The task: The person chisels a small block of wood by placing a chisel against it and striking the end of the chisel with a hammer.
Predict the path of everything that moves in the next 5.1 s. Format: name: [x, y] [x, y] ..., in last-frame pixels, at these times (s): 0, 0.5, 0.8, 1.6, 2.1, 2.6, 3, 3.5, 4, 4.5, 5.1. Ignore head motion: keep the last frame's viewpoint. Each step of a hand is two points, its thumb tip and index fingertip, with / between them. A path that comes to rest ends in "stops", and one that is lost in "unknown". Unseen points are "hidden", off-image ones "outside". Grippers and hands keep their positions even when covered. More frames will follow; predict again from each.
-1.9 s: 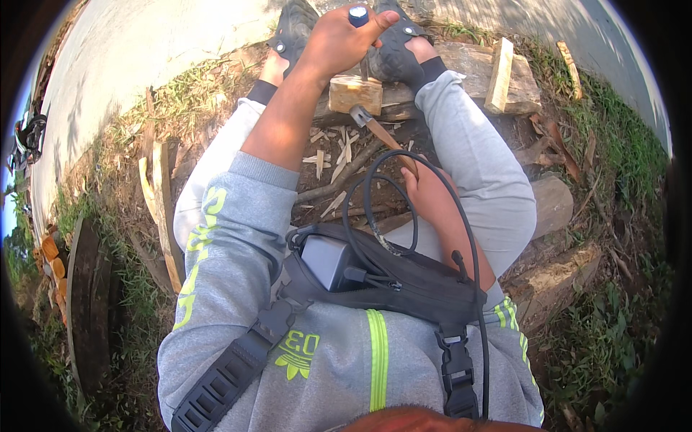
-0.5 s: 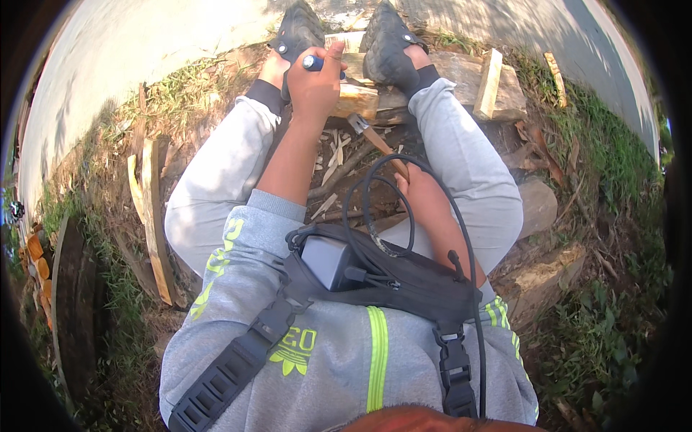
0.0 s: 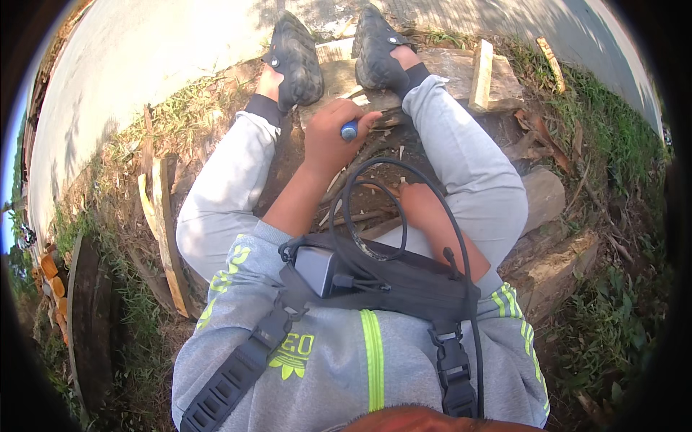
blue-handled chisel: [349, 131] [347, 144] [334, 134] [314, 124] [309, 158] [311, 159] [339, 170] [335, 171] [339, 175] [338, 200] [321, 262]
wooden-handled claw hammer: [394, 189] [386, 153] [384, 145] [376, 171] hidden hidden hidden hidden hidden hidden hidden
small wood block: [351, 107] [354, 108] [365, 108] [353, 126] [331, 162] [334, 171] [347, 162] [345, 163] [352, 171] [355, 197] [352, 222]
splintered strip of wood: hidden hidden hidden hidden hidden hidden hidden hidden hidden [399, 177] [413, 210]
left hand: [379, 118]/[361, 119] [375, 130]/[362, 130] [364, 117]/[355, 120] [343, 114]/[335, 118] [330, 161]/[334, 158] [316, 167]/[316, 163] [351, 189]/[328, 159] [343, 190]/[330, 146] [346, 197]/[342, 142] [326, 222]/[371, 156] [298, 252]/[374, 185]
right hand: [398, 198]/[406, 196] [410, 179]/[424, 180] [402, 170]/[415, 173] [399, 185]/[410, 185] [421, 187]/[424, 188] [408, 175]/[410, 175] [352, 174]/[362, 174] [359, 170]/[363, 172] [373, 183]/[378, 178] [417, 209]/[412, 213] [461, 237]/[461, 238]

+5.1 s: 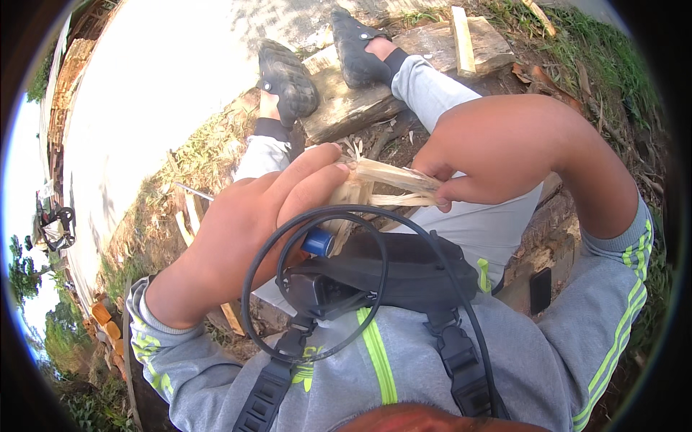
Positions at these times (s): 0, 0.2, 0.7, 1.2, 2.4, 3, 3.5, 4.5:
blue-handled chisel: [316, 242] [292, 210] [297, 123] [328, 111] [287, 139] [287, 156] [337, 145] [315, 118]
small wood block: [344, 205] [318, 188] [323, 115] [355, 93] [392, 96] [368, 115] [362, 131] [331, 107]
splintered strip of wood: [396, 181] [376, 152] hidden hidden hidden hidden hidden hidden
left hand: [302, 240]/[339, 165] [308, 231]/[303, 133] [318, 130]/[319, 95] [348, 110]/[347, 92] [302, 126]/[309, 118] [320, 146]/[314, 146] [362, 151]/[344, 123] [336, 118]/[314, 104]
right hand: [448, 196]/[454, 198] [418, 178]/[423, 172] [382, 97]/[389, 72] [369, 113]/[371, 89] [378, 123]/[406, 65] [369, 116]/[380, 102] [362, 123]/[368, 115] [387, 135]/[386, 117]

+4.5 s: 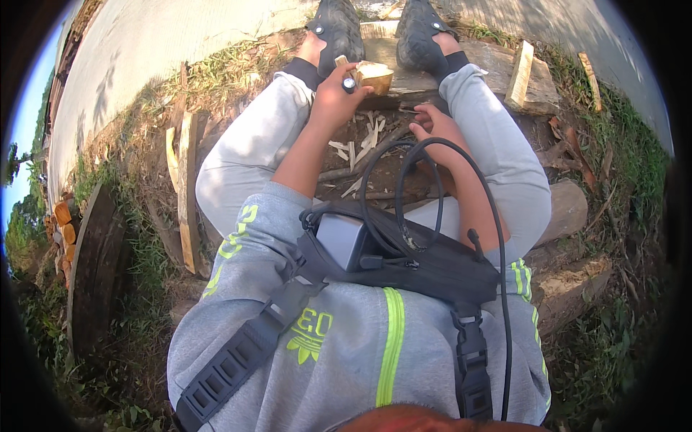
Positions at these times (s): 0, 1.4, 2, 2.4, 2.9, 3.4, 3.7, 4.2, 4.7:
blue-handled chisel: [349, 83] [328, 17] [328, 14] [322, 17] [319, 24] [329, 23] [328, 22] [329, 24] [366, 26]
wooden-handled claw hammer: hidden [442, 165] [471, 174] [486, 108] [391, 33] [394, 36] [397, 40] [397, 41] [394, 10]
small wood block: [373, 78] [338, 85] [338, 85] [338, 85] [349, 83] [350, 85] [359, 82] [368, 77] hidden
left hand: [371, 91]/[353, 69] [336, 12]/[332, 16] [332, 8]/[329, 12] [324, 10]/[325, 17] [330, 17]/[327, 23] [339, 18]/[329, 17] [334, 16]/[328, 19] [332, 19]/[325, 19] [376, 28]/[360, 26]
right hand: [414, 127]/[418, 110] [464, 188]/[471, 177] [485, 200]/[493, 187] [486, 154]/[494, 152] [389, 76]/[405, 57] [390, 82]/[403, 61] [391, 82]/[406, 65] [388, 84]/[404, 66] [396, 78]/[415, 64]

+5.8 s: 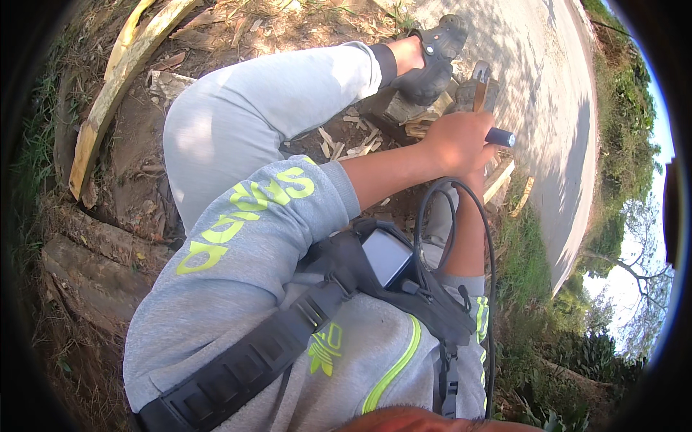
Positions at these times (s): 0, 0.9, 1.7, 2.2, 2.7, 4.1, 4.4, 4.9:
blue-handled chisel: [497, 137] [499, 141] [501, 127] [496, 120] [497, 132] [487, 130] [485, 130] [515, 179]
wooden-handled claw hammer: [479, 97] [546, 160] [573, 195] [560, 190] [539, 187] [544, 197] [517, 191] [557, 217]
left hand: [494, 149]/[481, 133] [493, 152]/[485, 137] [495, 140]/[489, 132] [492, 133]/[486, 127] [490, 141]/[486, 134] [484, 137]/[478, 131] [481, 142]/[475, 136] [519, 168]/[506, 162]
right hand: [453, 133]/[468, 123] [516, 187]/[513, 185] [545, 236]/[548, 221] [540, 235]/[536, 224] [528, 234]/[527, 232] [518, 234]/[513, 238] [504, 229]/[503, 235] [526, 245]/[516, 245]

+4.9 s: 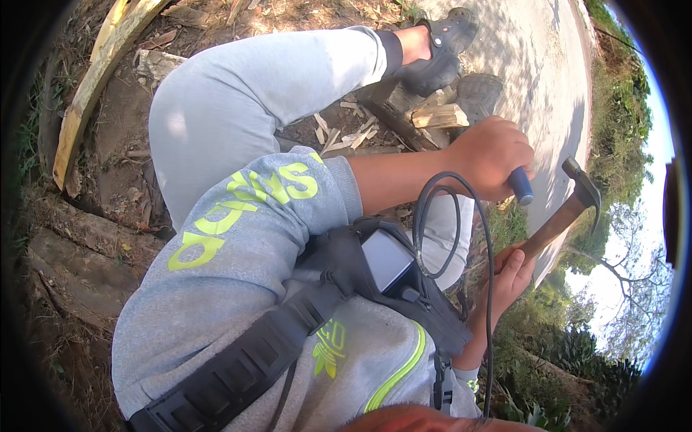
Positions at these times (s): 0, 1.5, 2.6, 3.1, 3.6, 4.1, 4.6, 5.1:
blue-handled chisel: [519, 184] [413, 108] [452, 75] [452, 80] [405, 83] [439, 71] [436, 95] [436, 88]
wooden-handled claw hammer: [555, 224] [480, 195] [475, 193] [474, 191] [470, 193] [467, 187] stops
small wood block: [439, 117] [439, 117] [463, 123] [483, 133] [462, 133] [476, 143] [470, 153] [470, 147]
left hand: [524, 173]/[512, 166] [416, 124]/[407, 107] [446, 86]/[440, 62] [445, 101]/[441, 83] [409, 108]/[411, 87] [443, 94]/[440, 70] [432, 113]/[438, 89] [434, 114]/[427, 83]
right hand: [523, 248]/[513, 247] [466, 204]/[455, 200] [463, 203]/[450, 200] [462, 202]/[449, 199] [460, 201]/[447, 200] [455, 198]/[442, 198] stops

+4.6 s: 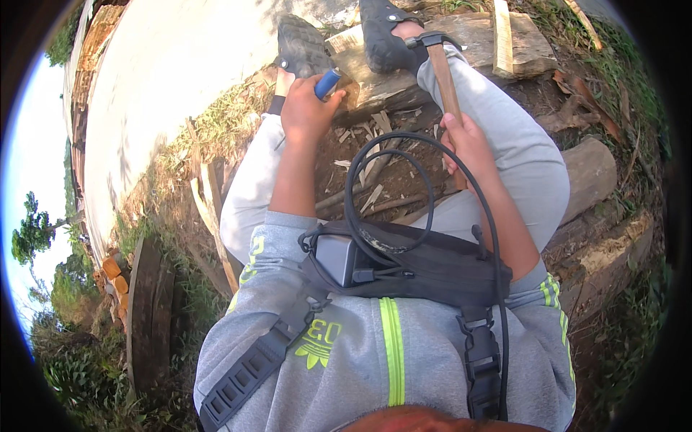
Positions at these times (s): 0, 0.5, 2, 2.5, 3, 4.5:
blue-handled chisel: [325, 84] [321, 81] [340, 65] [336, 69] [339, 74] [293, 58]
wooden-handled claw hammer: [447, 91] [444, 92] [448, 97] [445, 102] [443, 96] [431, 98]
small wood block: [342, 97] [335, 96] [353, 86] [351, 88] [356, 87] [318, 84]
left hand: [342, 93]/[323, 79] [345, 92]/[318, 86] [334, 75]/[344, 63] [334, 79]/[342, 62] [355, 92]/[338, 59] outside/[266, 21]

